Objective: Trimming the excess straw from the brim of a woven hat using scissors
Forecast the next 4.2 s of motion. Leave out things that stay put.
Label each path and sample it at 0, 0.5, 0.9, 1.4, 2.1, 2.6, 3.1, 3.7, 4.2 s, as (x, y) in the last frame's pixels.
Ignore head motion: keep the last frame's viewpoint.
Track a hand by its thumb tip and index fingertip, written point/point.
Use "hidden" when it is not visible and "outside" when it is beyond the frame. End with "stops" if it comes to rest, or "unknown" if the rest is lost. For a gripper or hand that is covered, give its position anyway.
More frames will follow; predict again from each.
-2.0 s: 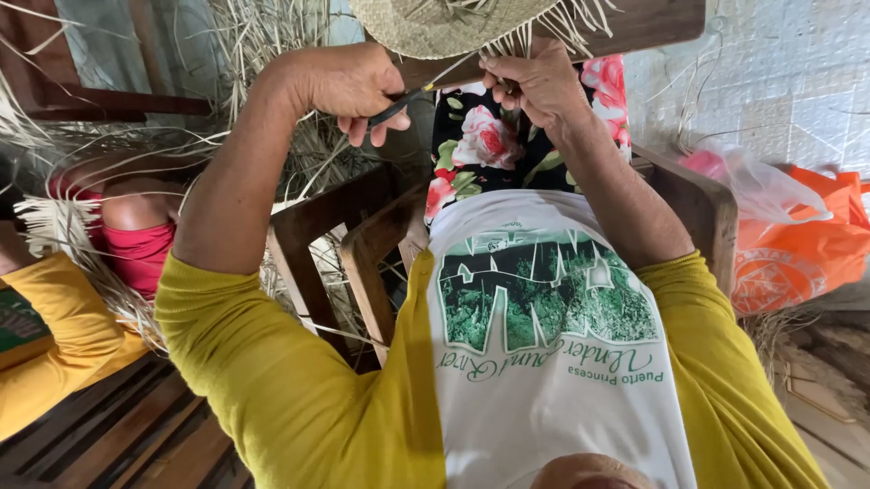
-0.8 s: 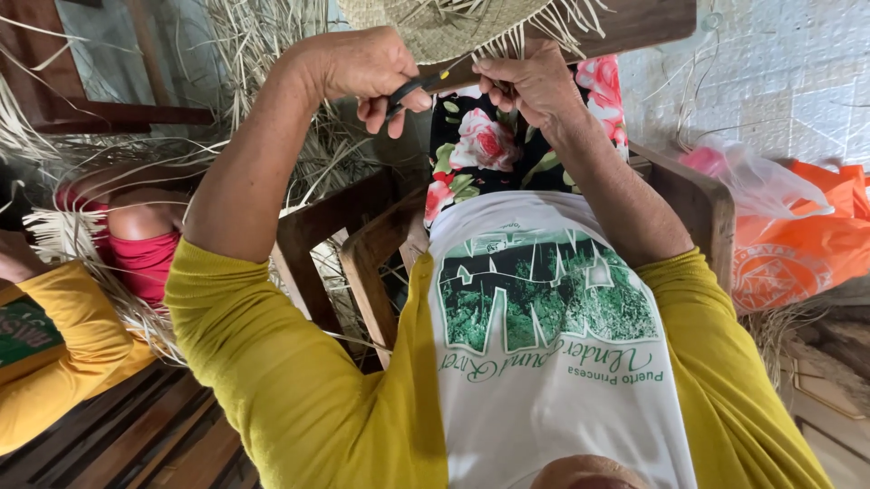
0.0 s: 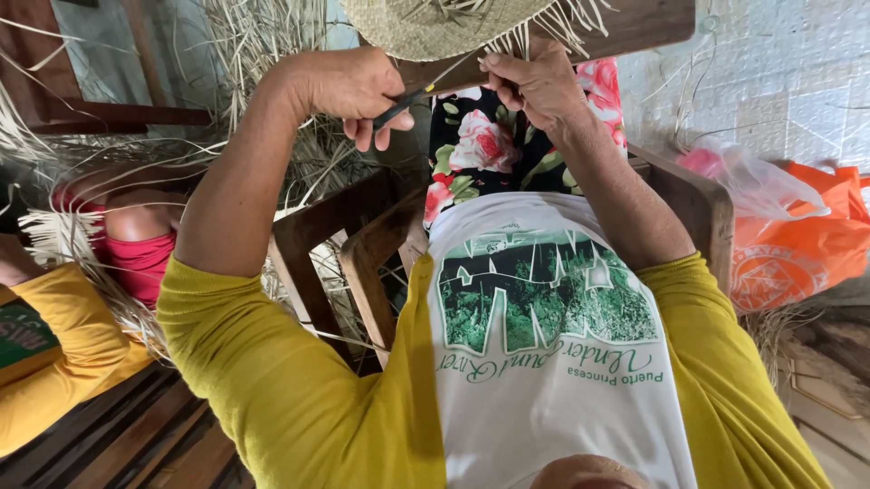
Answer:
black-handled scissors: (417, 95) (423, 92) (425, 91) (434, 80) (416, 93) (421, 89) (430, 84) (415, 95) (423, 87)
left hand: (408, 125)/(394, 135) (420, 119)/(398, 131) (419, 120)/(402, 130) (432, 105)/(414, 117) (408, 124)/(392, 133) (412, 120)/(396, 131) (424, 110)/(409, 122) (404, 128)/(393, 136) (415, 116)/(396, 127)
right hand: (485, 55)/(485, 69) (482, 56)/(481, 70) (480, 57)/(480, 74) (475, 65)/(477, 80) (481, 57)/(492, 89) (479, 57)/(491, 89) (473, 65)/(488, 93) (475, 70)/(495, 95) (475, 65)/(470, 87)

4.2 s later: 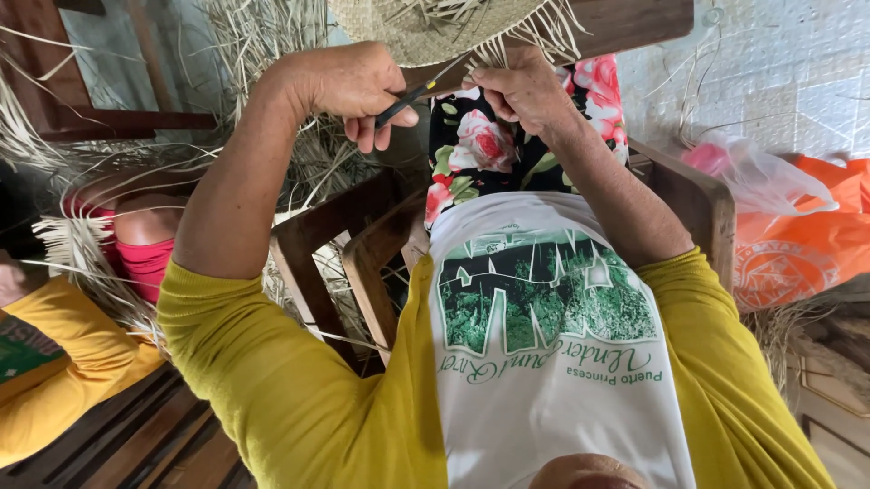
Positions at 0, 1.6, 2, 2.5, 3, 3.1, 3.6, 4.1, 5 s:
black-handled scissors: (419, 92) (405, 48) (477, 60) (414, 43) (408, 41) (409, 39) (449, 31) (449, 43) (421, 109)
woven straw hat: (435, 24) (444, 33) (443, 21) (442, 9) (440, 11) (436, 15) (452, 19) (450, 24) (447, 27)
left hand: (411, 122)/(393, 132) (431, 78)/(417, 54) (440, 91)/(449, 61) (421, 68)/(404, 39) (428, 66)/(405, 35) (432, 62)/(409, 33) (462, 54)/(443, 26) (460, 72)/(449, 63) (418, 139)/(400, 146)
right hand: (472, 69)/(467, 90) outside/(574, 18) (577, 22)/(562, 33) (535, 30)/(544, 38) (544, 10)/(555, 21) outside/(571, 9) (490, 99)/(491, 120) (487, 65)/(490, 75) (481, 61)/(485, 73)

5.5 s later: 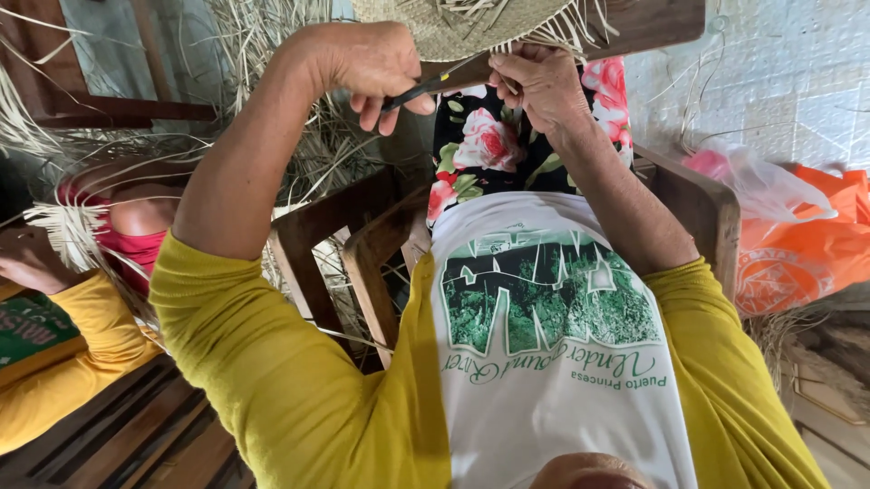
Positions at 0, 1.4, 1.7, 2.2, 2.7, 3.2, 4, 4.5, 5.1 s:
left hand: (427, 111)/(407, 119) (418, 116)/(390, 125) (421, 117)/(385, 124) (432, 110)/(395, 124) (443, 105)/(413, 114) (422, 124)/(399, 130) (435, 115)/(413, 124) (431, 113)/(424, 114) (428, 121)/(408, 130)
right hand: (491, 56)/(496, 69) (492, 66)/(498, 76) (491, 65)/(497, 74) (489, 68)/(499, 78) (488, 69)/(499, 78) (488, 72)/(497, 82) stops

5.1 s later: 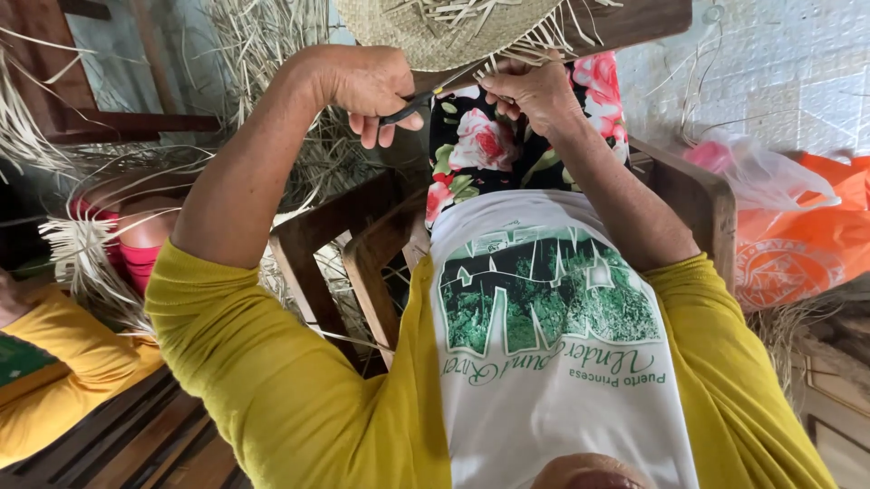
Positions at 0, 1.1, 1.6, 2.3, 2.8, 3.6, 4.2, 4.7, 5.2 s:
black-handled scissors: (427, 96) (437, 94) (433, 99) (451, 86) (442, 97) (435, 67) (373, 70) (387, 59) (382, 71)
woven straw hat: (449, 26) (449, 28) (449, 27) (449, 23) (452, 23) outside outside (487, 16) (478, 26)
left hand: (418, 124)/(399, 134) (432, 120)/(410, 131) (429, 126)/(405, 138) (451, 114)/(423, 129) (436, 125)/(427, 126) (455, 80)/(423, 56) (395, 59)/(346, 59) (407, 101)/(361, 69) (403, 66)/(378, 54)
right hand: (480, 79)/(489, 85) (481, 82)/(490, 86) (480, 81)/(490, 84) (479, 87)/(492, 98) (493, 99)/(493, 104) (602, 22)/(609, 49) outside/(585, 7) (591, 49)/(600, 22) (660, 28)/(681, 33)

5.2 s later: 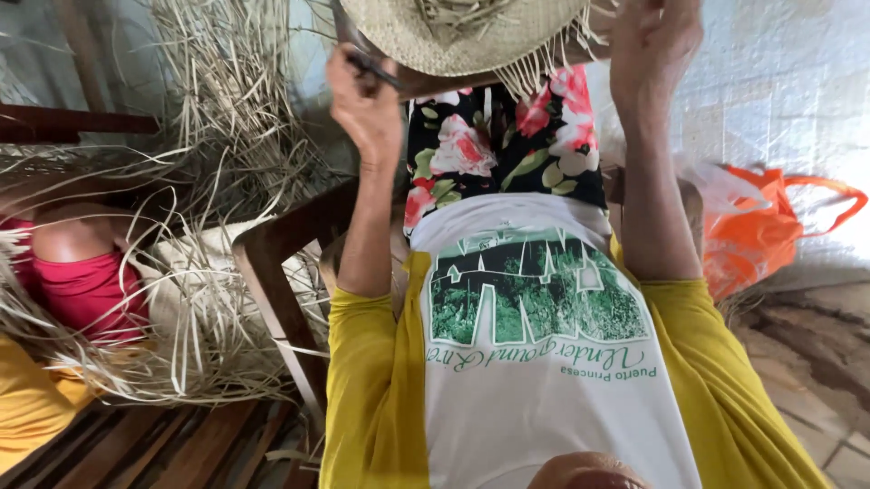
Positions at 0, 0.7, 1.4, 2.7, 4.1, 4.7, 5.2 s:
black-handled scissors: (367, 65) (439, 34) (455, 41) (433, 70) (427, 63) (446, 44) (437, 38)
woven straw hat: (462, 27) (455, 14) (466, 32) (467, 49) (464, 49) (467, 32) (464, 25)
left hand: (388, 61)/(365, 47) (463, 58)/(434, 18) (469, 71)/(441, 35) (429, 92)/(408, 63) (438, 88)/(404, 62) (444, 74)/(422, 45) (449, 71)/(428, 34)
right hand: (632, 38)/(653, 43) (499, 51)/(505, 55) (504, 82)/(504, 85) (479, 67)/(484, 69) (520, 5)/(520, 8) (531, 101)/(523, 81) (504, 60)/(501, 68)

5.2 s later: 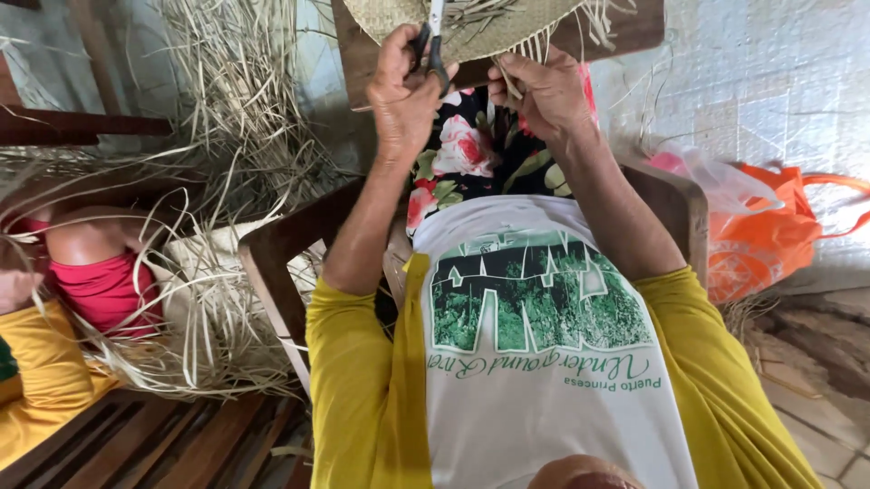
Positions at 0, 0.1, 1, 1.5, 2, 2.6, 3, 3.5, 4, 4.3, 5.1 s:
black-handled scissors: (434, 35) (424, 55) (421, 105) (427, 89) (427, 79) (429, 74) (430, 74) (429, 77) (434, 73) (443, 72) (445, 76)
left hand: (447, 69)/(424, 31) (439, 76)/(430, 43) (402, 137)/(380, 145) (411, 120)/(387, 128) (403, 103)/(396, 116) (419, 109)/(393, 111) (414, 105)/(399, 111) (397, 92)/(392, 107) (410, 92)/(394, 105) (440, 99)/(400, 107) (443, 100)/(412, 109)
right hand: (502, 56)/(499, 65) (501, 61)/(496, 70) (490, 58)/(490, 66) (487, 54)/(487, 66) (489, 51)/(488, 64) (494, 49)/(492, 60) (494, 52)/(496, 61) (492, 53)/(496, 59) (492, 55)/(495, 61) (488, 57)/(492, 67) (485, 63)/(487, 72)

